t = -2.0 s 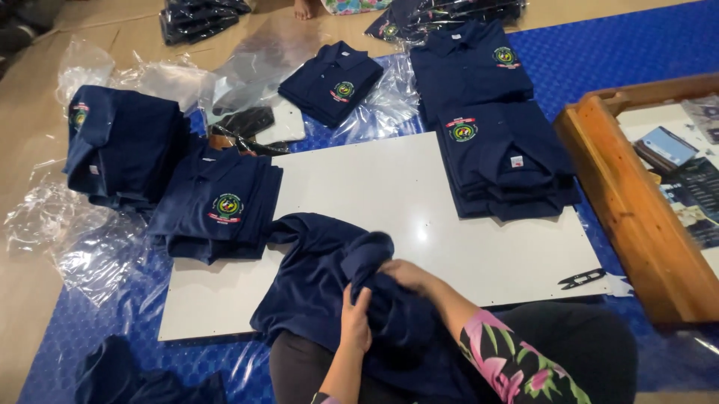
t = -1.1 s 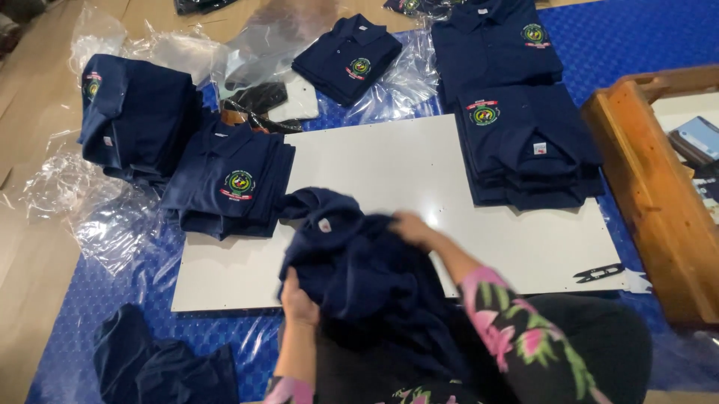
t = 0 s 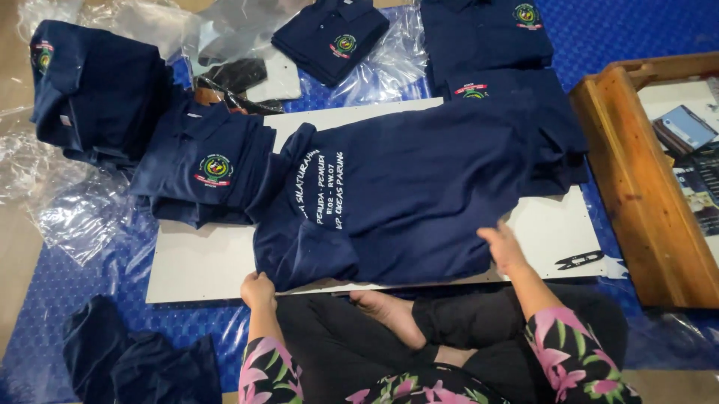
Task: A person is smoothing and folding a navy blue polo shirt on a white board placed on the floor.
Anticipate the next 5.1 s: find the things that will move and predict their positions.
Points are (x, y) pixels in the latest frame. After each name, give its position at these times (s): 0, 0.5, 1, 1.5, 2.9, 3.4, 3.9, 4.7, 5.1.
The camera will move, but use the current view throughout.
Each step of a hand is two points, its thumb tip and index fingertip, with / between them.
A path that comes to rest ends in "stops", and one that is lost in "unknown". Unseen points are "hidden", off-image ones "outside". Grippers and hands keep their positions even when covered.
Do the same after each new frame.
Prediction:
navy polo shirt with white lettering: (404, 196) (413, 208) (414, 204) (421, 204) (406, 207) (406, 206) (409, 198) (415, 204) (413, 196)
left hand: (262, 270)/(259, 270) (263, 285)/(261, 273) (303, 273)/(297, 281) (272, 199)/(260, 198) (261, 269)/(255, 278) (327, 242)/(308, 204) (279, 142)/(275, 137) (309, 206)/(319, 201) (260, 130)/(229, 104)
right hand: (466, 225)/(487, 217) (553, 265)/(538, 262) (500, 263)/(486, 250) (434, 231)/(442, 208) (433, 242)/(444, 205) (392, 211)/(399, 177) (410, 213)/(420, 182) stops

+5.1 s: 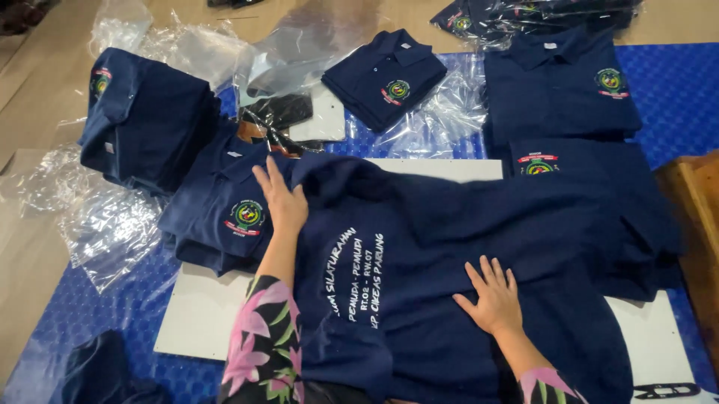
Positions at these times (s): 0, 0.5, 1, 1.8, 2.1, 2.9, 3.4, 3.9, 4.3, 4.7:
navy polo shirt with white lettering: (461, 286) (454, 284) (453, 281) (451, 273) (449, 273) (446, 265) (451, 259) (446, 259) (447, 277) (437, 279)
stack of folded navy polo shirts: (225, 208) (225, 208) (232, 204) (226, 213) (187, 256) (120, 285) (107, 288) (79, 285) (90, 284) (90, 284)
left hand: (297, 189)/(268, 160) (276, 260)/(275, 273) (247, 240)/(222, 280) (233, 251)/(214, 260) (183, 302)/(162, 312) (85, 341)/(47, 378) (134, 314)/(122, 343) (104, 322)/(75, 330) (238, 284)/(228, 281) (251, 271)/(251, 278)
right hand: (455, 294)/(468, 264) (454, 295)/(467, 264) (455, 296)/(468, 264) (458, 295)/(470, 263) (460, 295)/(471, 263) (469, 294)/(480, 262) (475, 290)/(488, 257) (470, 288)/(481, 256) (455, 290)/(470, 259) (452, 301)/(458, 281)

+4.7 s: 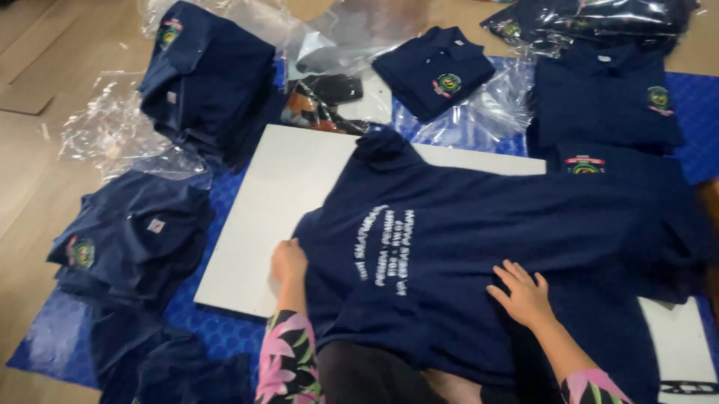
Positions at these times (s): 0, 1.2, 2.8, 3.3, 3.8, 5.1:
navy polo shirt with white lettering: (477, 264) (425, 215) (428, 247) (428, 240) (417, 238) (424, 237)
left hand: (294, 238)/(291, 245) (335, 174)/(316, 152) (268, 369)/(279, 349) unknown
right hand: (489, 286)/(494, 269) (445, 165)/(459, 140) (369, 303)/(372, 272) (367, 292)/(376, 289) (353, 286)/(363, 283) (514, 303)/(540, 288)

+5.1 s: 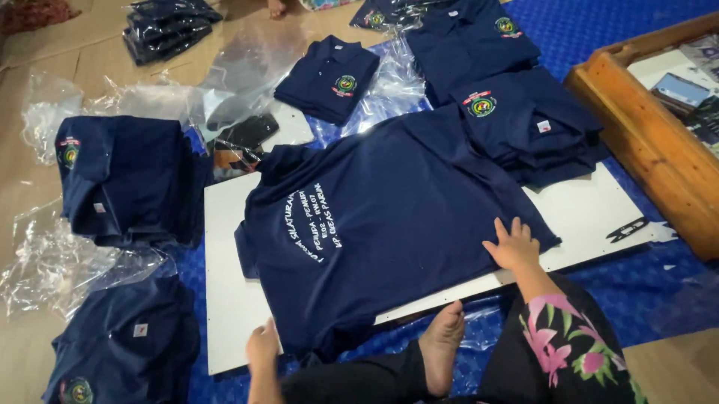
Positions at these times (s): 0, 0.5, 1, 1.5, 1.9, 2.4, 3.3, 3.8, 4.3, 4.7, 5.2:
navy polo shirt with white lettering: (388, 224) (372, 231) (375, 234) (380, 238) (381, 243) (383, 240) (386, 240) (372, 222) (377, 226) stops
left hand: (268, 322)/(261, 331) (250, 335)/(226, 333) (300, 339)/(271, 325) (289, 344)/(254, 335) (251, 357)/(222, 358) (243, 346)/(225, 342) (249, 394)/(250, 393) (236, 289)/(239, 295) (251, 304)/(249, 308) (255, 307)/(247, 306) (239, 335)/(242, 332)
right hand: (483, 242)/(497, 220) (504, 240)/(508, 229) (509, 289)/(514, 235) (517, 259)/(532, 250) (526, 262)/(547, 250) (545, 252)/(542, 247) (573, 275)/(569, 270) (513, 207)/(519, 208) (516, 207)/(524, 214) (510, 207)/(518, 214) (516, 207)/(534, 212)

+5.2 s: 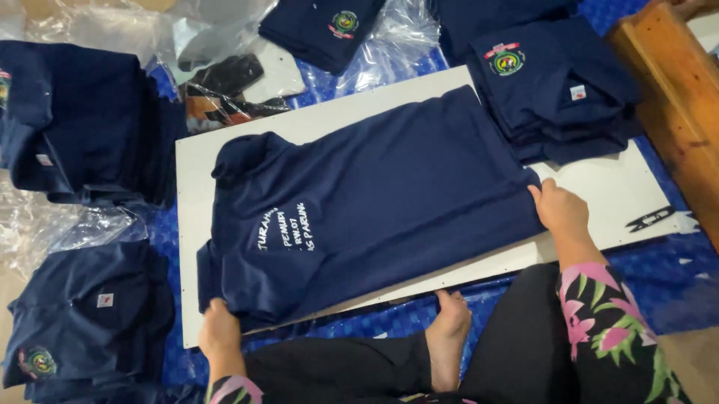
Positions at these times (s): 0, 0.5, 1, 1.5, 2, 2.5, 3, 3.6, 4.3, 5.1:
navy polo shirt with white lettering: (376, 202) (372, 216) (381, 211) (378, 214) (381, 212) (386, 206) (372, 214) (369, 226) (375, 208) (374, 212)
left hand: (218, 310)/(221, 306) (220, 300)/(222, 306) (246, 305)/(238, 306) (258, 314)/(239, 307) (236, 298)/(236, 292) (216, 314)/(214, 314) (232, 322)/(224, 329) (203, 307)/(193, 300) (244, 198)/(218, 193) (233, 170)/(231, 163)
right hand: (531, 186)/(550, 193) (494, 196)/(511, 175) (314, 306)/(307, 296) (316, 290)/(317, 277) (319, 275)/(316, 264) (379, 250)/(377, 240) (502, 232)/(512, 210) (507, 218)/(523, 209) (431, 155)/(445, 126) (454, 113)/(456, 113)

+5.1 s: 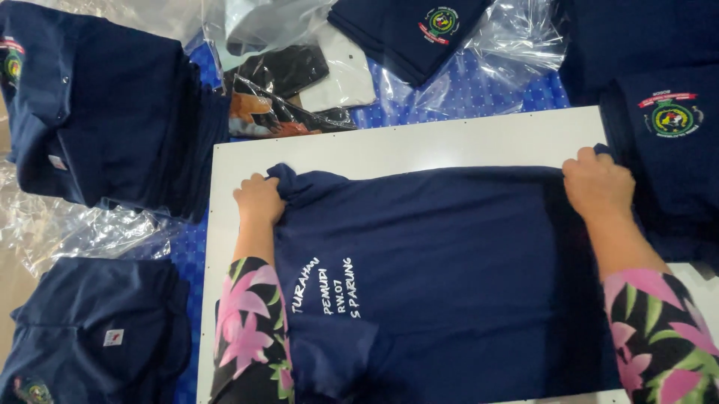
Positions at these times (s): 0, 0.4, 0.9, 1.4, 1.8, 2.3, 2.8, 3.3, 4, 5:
navy polo shirt with white lettering: (444, 286) (452, 311) (427, 315) (439, 327) (460, 343) (459, 353) (458, 344) (459, 358) (453, 341) (445, 337)
left hand: (277, 198)/(275, 188) (254, 233)/(251, 225) (267, 329)/(271, 309) (265, 355)/(267, 331) outside/(268, 384) outside/(249, 403) outside outside (262, 331)/(262, 351) (256, 330)/(241, 327)
right hand: (573, 176)/(576, 177) (633, 212)/(626, 203) (627, 284)/(613, 263) (657, 292)/(660, 273) (478, 317)/(478, 299) outside/(306, 396) (321, 386)/(321, 384) outside outside/(315, 397) outside

